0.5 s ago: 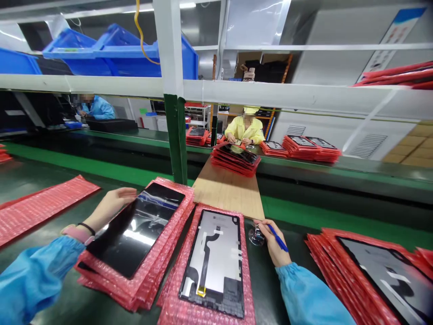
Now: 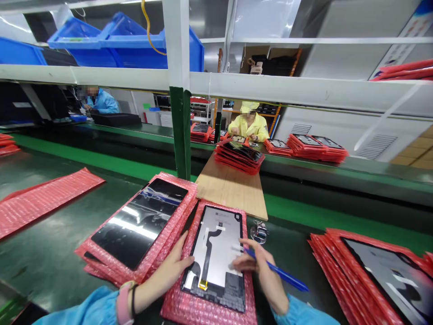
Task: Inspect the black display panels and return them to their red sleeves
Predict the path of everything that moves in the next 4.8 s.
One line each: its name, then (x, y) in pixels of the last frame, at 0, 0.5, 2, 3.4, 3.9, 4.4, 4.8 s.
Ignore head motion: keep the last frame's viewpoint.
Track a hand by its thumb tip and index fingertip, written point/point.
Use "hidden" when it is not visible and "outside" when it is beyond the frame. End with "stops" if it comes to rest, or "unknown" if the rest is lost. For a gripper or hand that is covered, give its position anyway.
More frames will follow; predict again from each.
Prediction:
blue pen: (276, 270) (264, 272) (302, 247) hidden (287, 233) (314, 250) (313, 256)
black display panel: (217, 255) (219, 256) (236, 204) (275, 207) (227, 176) (232, 180) (231, 183)
left hand: (195, 254)/(193, 233) (198, 258)/(193, 231) (219, 221)/(224, 211) (226, 176)/(223, 179) (198, 186)/(198, 188) (190, 170)/(190, 169) (191, 170)/(192, 169)
right hand: (258, 240)/(245, 246) (233, 262)/(247, 276) (284, 225)/(266, 214) unknown

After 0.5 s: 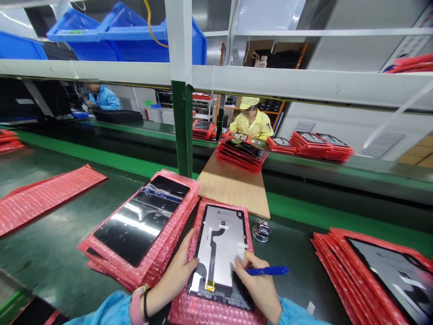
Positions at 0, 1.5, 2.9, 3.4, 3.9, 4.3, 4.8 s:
blue pen: (266, 271) (308, 248) hidden (293, 233) (322, 252) (321, 258) (348, 271)
black display panel: (221, 254) (239, 202) (279, 207) (230, 174) (235, 178) (235, 181) (231, 199)
left hand: (200, 256)/(194, 229) (222, 220)/(227, 210) (229, 174)/(226, 177) (201, 184)/(201, 186) (192, 168)/(193, 166) (194, 168)/(194, 167) (187, 168)/(188, 167)
right hand: (235, 260)/(249, 274) (289, 225)/(270, 213) unknown

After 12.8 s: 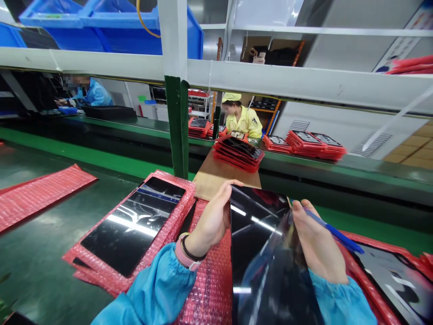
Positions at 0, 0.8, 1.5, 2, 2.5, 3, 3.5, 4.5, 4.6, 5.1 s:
blue pen: (334, 232) (266, 234) (245, 239) (275, 231) (285, 248) (274, 304) (266, 300) (373, 311) (371, 296) (356, 271)
black display panel: (269, 257) (223, 275) (218, 271) (147, 238) (132, 223) (129, 226) stops
red bubble-wrap sleeve: (213, 271) (213, 271) (213, 276) (146, 242) (132, 228) stops
black display panel: hidden hidden hidden (218, 270) (218, 270) (217, 270) (217, 269) (240, 241) (245, 230) (244, 208)
left hand: (232, 184)/(242, 184) (191, 248)/(194, 233) (204, 244)/(199, 235) (148, 202)/(152, 194) (129, 196)/(129, 188) (190, 271)/(195, 249) (194, 262)/(194, 246) (231, 237)/(230, 201) (235, 227)/(233, 194) (234, 198)/(228, 174)
right hand: (293, 209)/(304, 202) (249, 227)/(256, 224) (236, 230)/(240, 222) (264, 218)/(261, 215) (271, 227)/(267, 224) (240, 277)/(250, 295) (234, 282)/(251, 302) (319, 244)/(296, 242) (319, 237)/(298, 232) (290, 216)/(285, 220)

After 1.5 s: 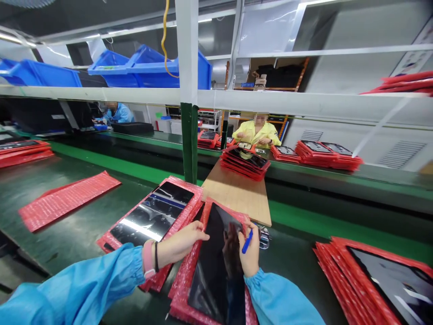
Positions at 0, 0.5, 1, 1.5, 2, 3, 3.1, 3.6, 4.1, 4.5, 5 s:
blue pen: (248, 240) (277, 236) (285, 251) (272, 301) (266, 298) (359, 302) (355, 286) (332, 256) (324, 239) (308, 229) (323, 228)
black display panel: (221, 265) (162, 230) (150, 219) stops
red bubble-wrap sleeve: (215, 265) (161, 232) (149, 223) (149, 219) stops
black display panel: hidden (222, 270) (222, 270) (221, 269) (221, 269) (241, 239) (245, 228) (244, 208) (243, 208) (239, 199) (257, 210)
left hand: (208, 239)/(205, 232) (164, 200)/(167, 194) (149, 196)/(149, 189) (196, 261)/(201, 245) (199, 255)/(200, 243) (230, 230)/(231, 201) (233, 220)/(233, 193) (232, 195)/(228, 176) (228, 190)/(225, 172) (224, 188)/(223, 173) (238, 211)/(261, 208)
right hand: (239, 232)/(243, 225) (266, 223)/(264, 221) (272, 230)/(269, 229) (241, 273)/(251, 293) (236, 279)/(251, 299) (310, 241)/(292, 241) (308, 233)/(293, 231) (280, 212)/(277, 216) (273, 206)/(277, 219) (274, 200)/(271, 194) (305, 207)/(271, 207)

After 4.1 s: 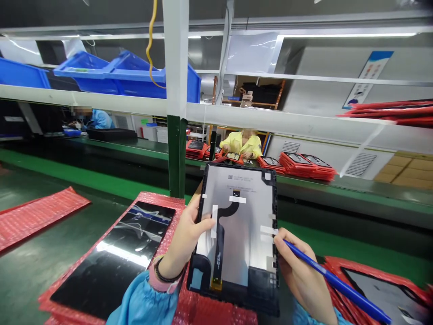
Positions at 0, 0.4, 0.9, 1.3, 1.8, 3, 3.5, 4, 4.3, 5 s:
blue pen: (333, 280) (312, 265) (329, 265) (338, 280) (352, 306) (306, 298) (316, 310) outside outside (326, 323)
black display panel: (237, 235) (232, 223) (252, 236) (260, 232) (270, 233) (220, 206) (221, 211) (215, 232) (214, 235) (232, 267)
left hand: (221, 218)/(217, 195) (216, 215)/(214, 195) (233, 243)/(260, 241) (255, 298)/(284, 311) (221, 206)/(216, 214) (171, 198)/(174, 198) (171, 199)/(173, 199) (170, 198)/(169, 204) (173, 198)/(171, 204) (194, 211)/(207, 218)
right hand: (272, 235)/(276, 250) (272, 227)/(267, 217) (307, 239)/(268, 235) unknown

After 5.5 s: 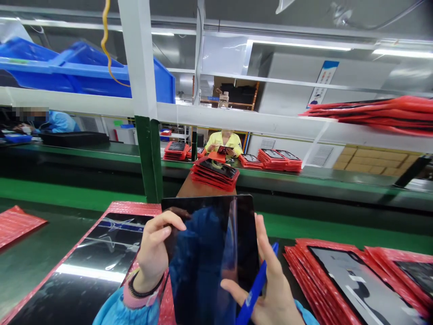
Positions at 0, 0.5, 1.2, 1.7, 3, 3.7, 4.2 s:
blue pen: (257, 286) (280, 288) (312, 265) (297, 248) (299, 252) (299, 249) (262, 262)
black display panel: (211, 262) (215, 260) (240, 267) (252, 262) (239, 272) (242, 277) (213, 317)
left hand: (170, 226)/(181, 231) (179, 240)/(189, 246) (201, 260)/(160, 219) (227, 287)/(215, 234) (200, 222)/(205, 213) (200, 212)/(204, 205) (180, 232)/(189, 223)
right hand: (228, 278)/(256, 234) (237, 283)/(238, 274) (277, 250)/(297, 255) (272, 233)/(286, 229) (266, 223)/(275, 225) (265, 224)/(273, 223) (236, 245)/(242, 231)

